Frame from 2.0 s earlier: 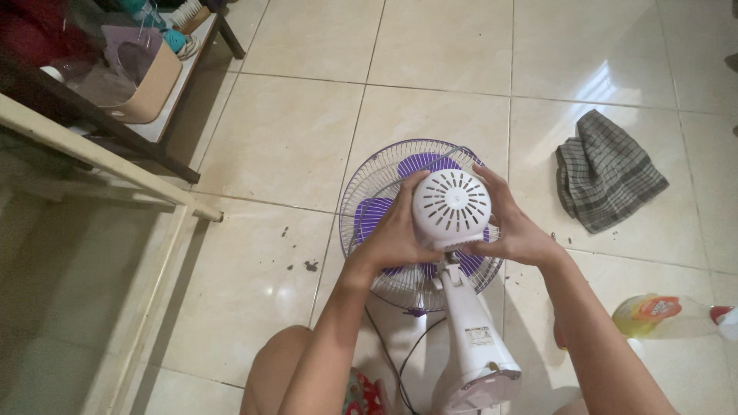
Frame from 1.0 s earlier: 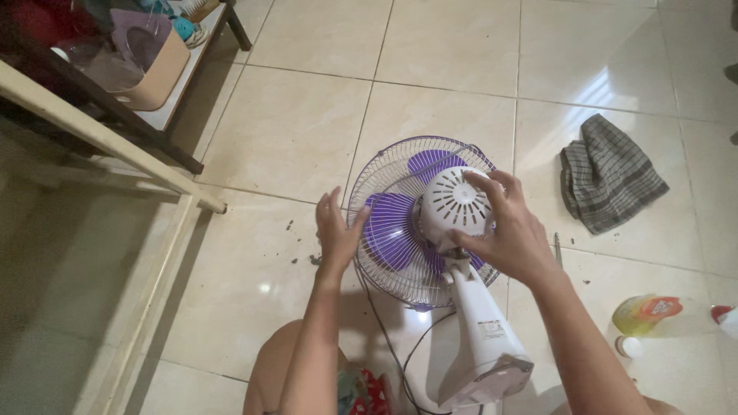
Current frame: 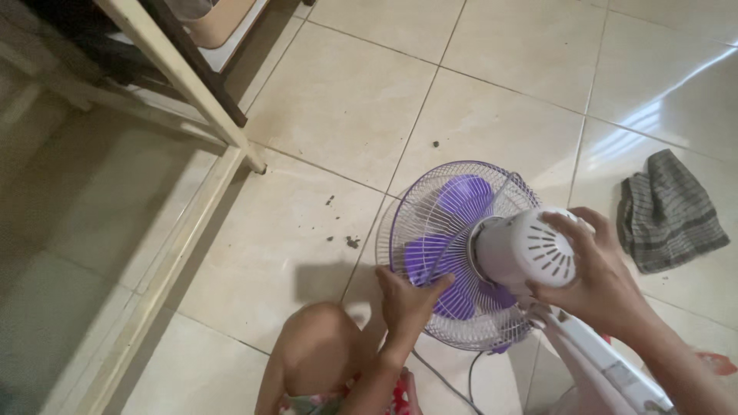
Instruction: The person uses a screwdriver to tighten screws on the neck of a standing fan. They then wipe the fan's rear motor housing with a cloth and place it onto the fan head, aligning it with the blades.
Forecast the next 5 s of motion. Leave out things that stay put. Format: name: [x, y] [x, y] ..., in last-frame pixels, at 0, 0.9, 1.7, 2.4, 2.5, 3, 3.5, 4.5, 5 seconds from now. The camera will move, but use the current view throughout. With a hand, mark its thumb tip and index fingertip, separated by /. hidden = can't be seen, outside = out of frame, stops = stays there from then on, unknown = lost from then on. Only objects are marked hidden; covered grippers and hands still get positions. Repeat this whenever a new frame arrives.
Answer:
white fan with purple blades: [490, 259] [509, 269] [513, 273] [536, 301] [535, 304] [541, 324] [550, 332] [526, 319] [510, 308]
left hand: [452, 274]/[386, 264] [500, 240]/[514, 219] [530, 343]/[510, 239] [548, 339]/[526, 245] [540, 341]/[516, 243] [556, 357]/[529, 258] [547, 363]/[519, 256] [471, 287]/[478, 257] [466, 290]/[407, 232]
right hand: [533, 293]/[547, 215] [541, 290]/[573, 217] [530, 321]/[581, 248] [527, 334]/[595, 274] [529, 327]/[585, 270] [543, 350]/[605, 290] [598, 346]/[633, 272] [542, 345]/[571, 266] [540, 348]/[564, 270]

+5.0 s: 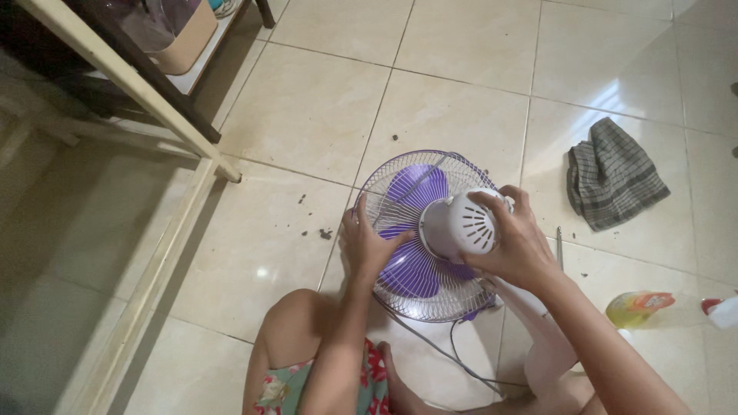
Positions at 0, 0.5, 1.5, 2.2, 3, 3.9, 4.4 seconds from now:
white fan with purple blades: [444, 239] [443, 237] [440, 234] [439, 235] [435, 230] [442, 228] [436, 223]
left hand: [414, 236]/[360, 193] [412, 233]/[361, 190] [411, 232]/[361, 190] [411, 233]/[363, 191] [410, 229]/[362, 188] [414, 225]/[372, 178] [412, 218]/[373, 172]
right hand: [464, 261]/[473, 194] [462, 258]/[474, 191] [456, 255]/[469, 190] [458, 254]/[469, 190] [451, 251]/[456, 186] [453, 253]/[462, 186] [457, 244]/[456, 179]

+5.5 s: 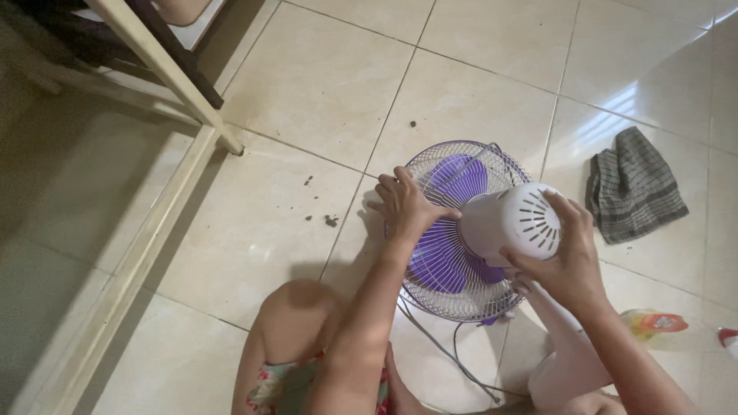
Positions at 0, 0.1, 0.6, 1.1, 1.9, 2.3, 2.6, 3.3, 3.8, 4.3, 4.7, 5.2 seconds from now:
white fan with purple blades: [481, 236] [481, 237] [481, 226] [493, 236] [493, 245] [504, 249] [506, 246] [496, 238] stops
left hand: [460, 215]/[403, 172] [459, 216]/[405, 178] [457, 214]/[397, 175] [503, 256]/[500, 190] [486, 256]/[494, 169] [490, 261]/[498, 176] [497, 261]/[503, 173] [531, 267]/[517, 175] [507, 268]/[518, 178] [512, 266]/[526, 180] [514, 268]/[522, 177] [511, 273]/[520, 180]
right hand: [505, 257]/[553, 195] [506, 256]/[554, 194] [505, 258]/[547, 196] [512, 268]/[579, 208] [458, 388]/[473, 339] [458, 388]/[460, 357] [538, 331]/[525, 310] [490, 266]/[486, 261] [493, 269]/[487, 265] [501, 263]/[503, 256] [504, 259]/[502, 252] [507, 262]/[508, 254]

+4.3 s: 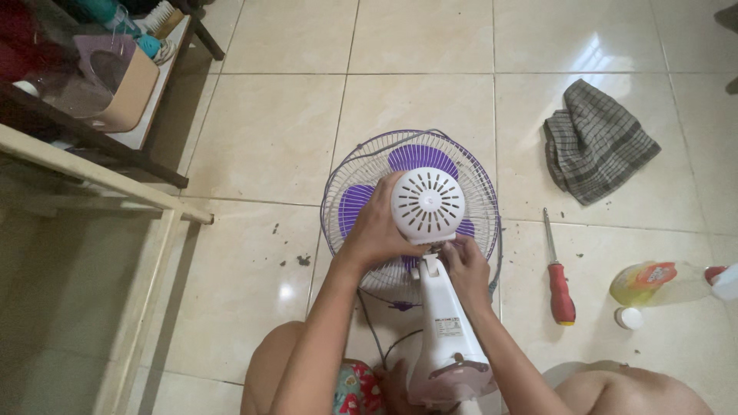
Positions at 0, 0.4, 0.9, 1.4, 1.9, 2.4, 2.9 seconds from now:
left hand: [426, 249]/[407, 170] [429, 249]/[403, 169] [426, 255]/[411, 170] [421, 248]/[408, 162] [419, 235]/[407, 165] [413, 246]/[402, 170] [417, 260]/[394, 179]

